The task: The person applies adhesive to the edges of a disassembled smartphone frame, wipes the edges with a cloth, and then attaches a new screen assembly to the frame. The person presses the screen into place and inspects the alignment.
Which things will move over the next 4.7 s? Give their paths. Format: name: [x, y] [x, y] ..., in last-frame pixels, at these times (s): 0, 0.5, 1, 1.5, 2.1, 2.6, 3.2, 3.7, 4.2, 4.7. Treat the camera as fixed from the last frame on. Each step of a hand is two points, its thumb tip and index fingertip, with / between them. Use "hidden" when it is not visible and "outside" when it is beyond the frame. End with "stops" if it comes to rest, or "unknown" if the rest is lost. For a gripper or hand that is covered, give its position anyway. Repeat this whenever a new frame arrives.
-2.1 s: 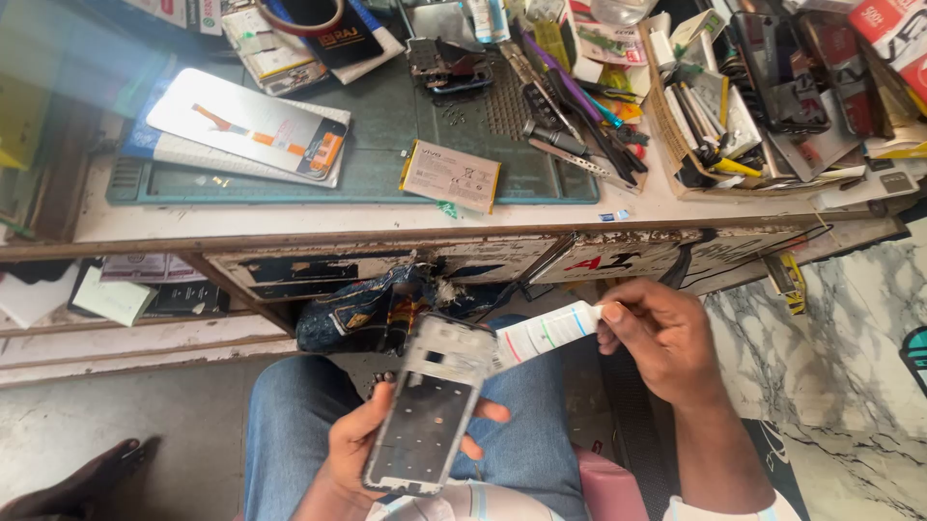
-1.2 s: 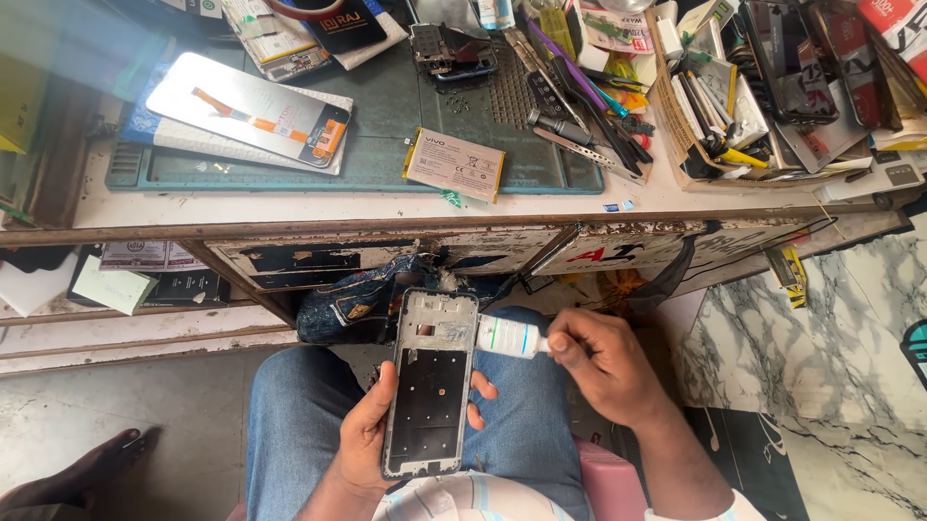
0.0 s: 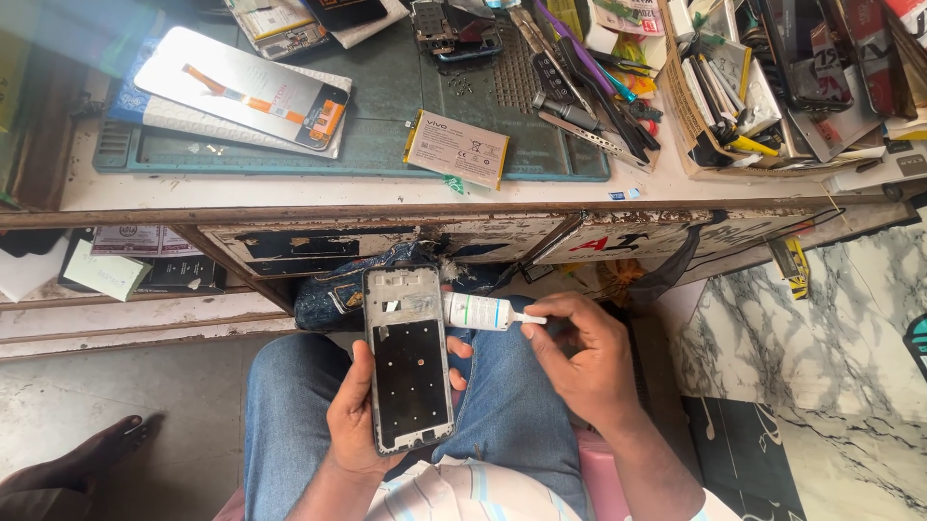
smartphone frame: [408, 359] [392, 353] [400, 359] [391, 390] [376, 408] [414, 422] [426, 425] stops
white adhesive tube: [478, 313] [461, 302] [480, 326] [489, 357] [541, 350] [454, 422] [437, 452] [432, 464] [425, 468] [424, 468]
small white tube cap: [535, 320] [610, 225] [577, 155] [577, 155] [577, 155] [577, 155] hidden hidden hidden hidden
left hand: [359, 343]/[435, 317] [337, 340]/[412, 308] [351, 334]/[437, 313] [334, 346]/[429, 343] [340, 361]/[410, 346] [385, 377]/[441, 391] [399, 384]/[445, 409] stops
right hand: [530, 332]/[531, 317] [613, 240]/[619, 218] [568, 201]/[566, 191] [497, 365]/[483, 317] [583, 342]/[534, 324] [482, 435]/[471, 400] [456, 466]/[453, 431] [450, 483]/[444, 444] [445, 487]/[436, 451] [443, 488]/[434, 451]

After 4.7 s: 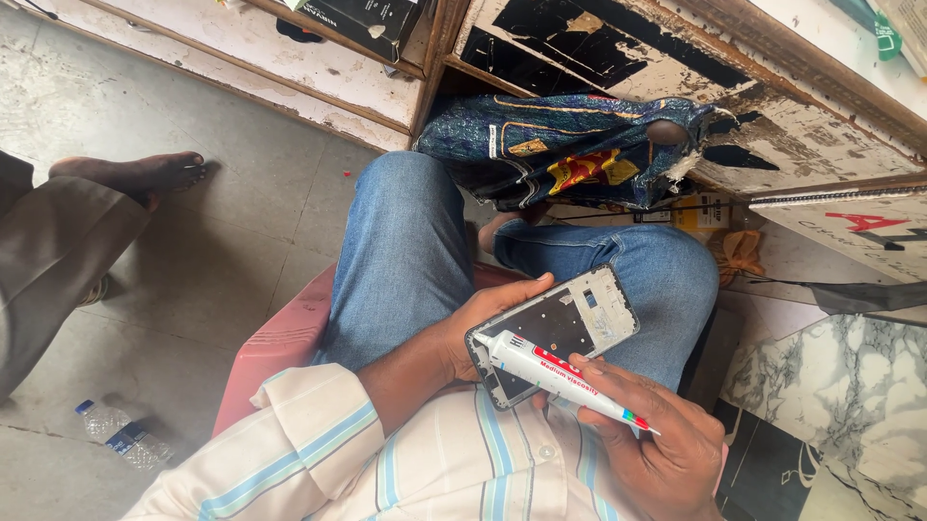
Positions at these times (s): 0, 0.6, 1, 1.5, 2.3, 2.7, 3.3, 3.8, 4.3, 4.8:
white adhesive tube: [565, 379] [566, 376] [567, 375] [569, 375] [573, 372] [576, 370] [586, 364] [593, 357] [607, 351] [611, 351]
right hand: [580, 411]/[586, 368] [581, 408]/[588, 366] [582, 406]/[592, 365] [584, 407]/[592, 366] [586, 401]/[600, 360] [591, 395]/[603, 356] [601, 386]/[610, 351] [611, 380]/[621, 349] [624, 376]/[635, 343] [629, 375]/[639, 344]

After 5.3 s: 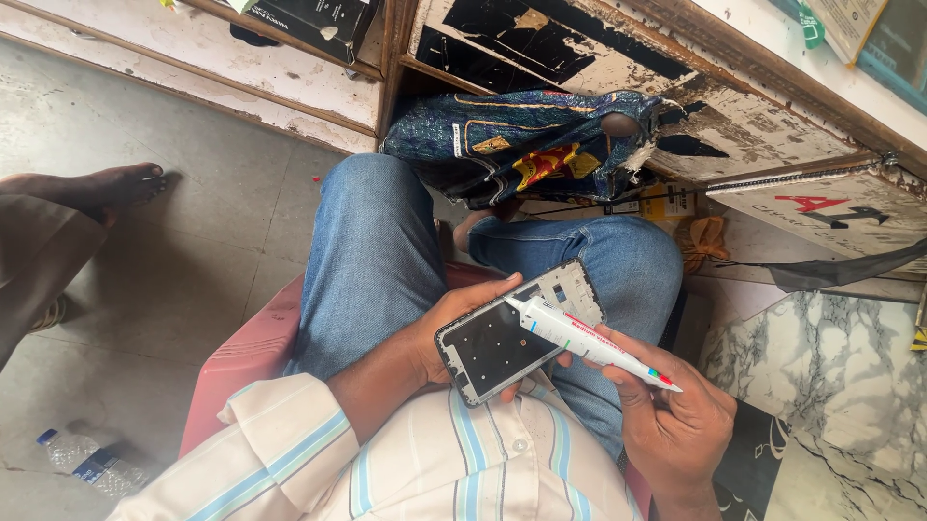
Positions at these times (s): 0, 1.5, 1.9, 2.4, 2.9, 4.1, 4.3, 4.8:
white adhesive tube: [589, 343] [607, 333] [611, 330] [616, 328] [624, 324] [639, 316] [643, 315] [647, 314]
right hand: [608, 365]/[615, 334] [626, 353]/[634, 326] [628, 352]/[639, 324] [637, 350]/[646, 322] [640, 345]/[649, 317] [652, 335]/[660, 310] [656, 333]/[663, 308] [660, 331]/[666, 308]

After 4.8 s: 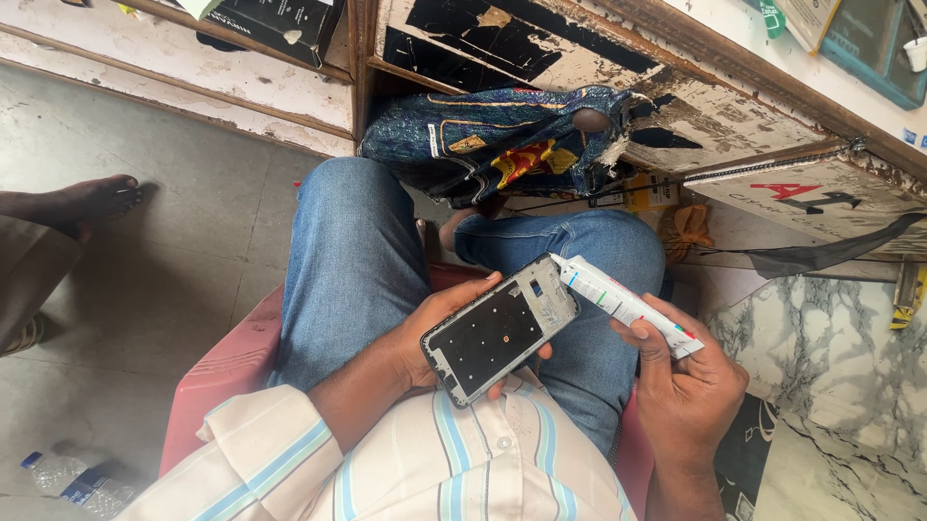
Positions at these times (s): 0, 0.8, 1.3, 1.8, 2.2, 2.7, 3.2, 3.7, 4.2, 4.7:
white adhesive tube: [627, 307] [625, 308] [623, 307] [624, 308] [624, 311] [625, 314] [626, 320] [627, 325] [629, 329] [630, 332]
left hand: [492, 274]/[546, 304] [497, 270]/[541, 280] [493, 266]/[544, 291] [492, 264]/[543, 292] [493, 265]/[543, 290] stops
right hand: [640, 323]/[646, 301] [636, 324]/[645, 303] [632, 325]/[641, 302] [634, 326]/[641, 305] [634, 329]/[639, 307] [635, 332]/[642, 312] [636, 339]/[643, 318] [636, 342]/[643, 321] [641, 348]/[647, 327] [641, 349]/[648, 329]

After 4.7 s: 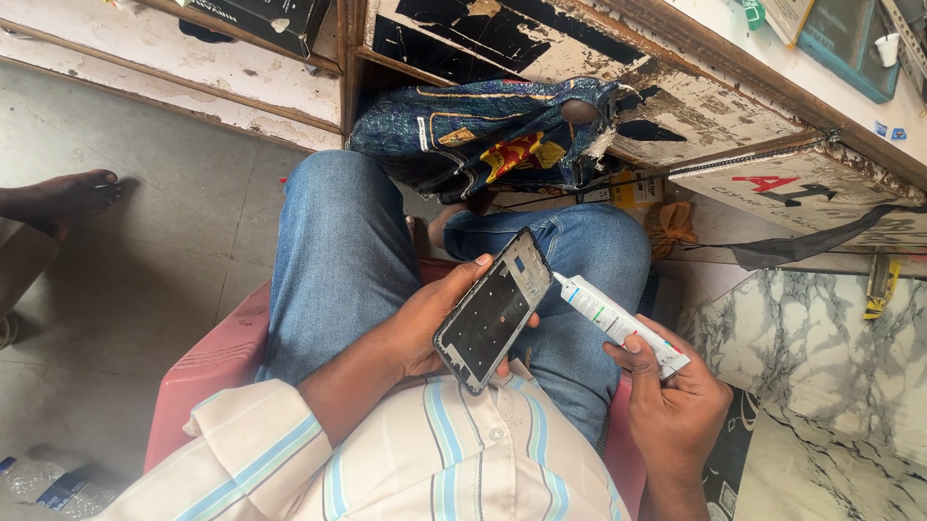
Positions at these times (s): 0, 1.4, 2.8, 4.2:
smartphone frame: [494, 310] [500, 292] [484, 307] [494, 301]
white adhesive tube: [620, 324] [620, 294] [635, 221] [517, 360]
left hand: [482, 255]/[530, 279] [466, 265]/[511, 219] [428, 247]/[526, 262] [456, 252]/[532, 261]
right hand: [631, 341]/[637, 321] [656, 323]/[629, 298] [679, 264]/[661, 229] [539, 378]/[543, 345]

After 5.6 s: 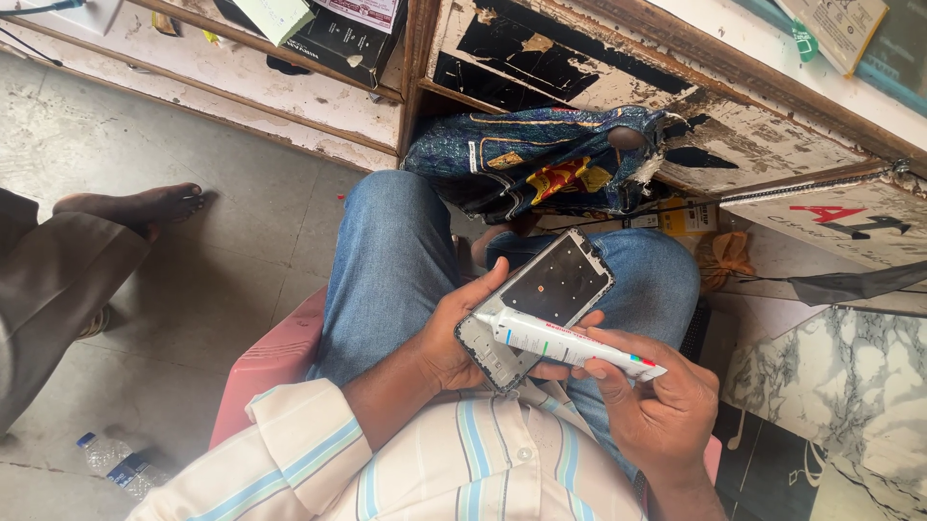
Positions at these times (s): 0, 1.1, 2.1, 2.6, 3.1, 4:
white adhesive tube: [568, 346] [590, 336] [606, 329] [616, 324] [621, 320] [632, 313]
left hand: [501, 257]/[574, 273] [499, 260]/[564, 295] [499, 264]/[566, 295] [500, 268]/[565, 290] stops
right hand: [592, 365]/[594, 337] [610, 353]/[614, 327] [626, 345]/[631, 320] [634, 340]/[641, 317] [640, 336]/[646, 313] [652, 329]/[657, 308]

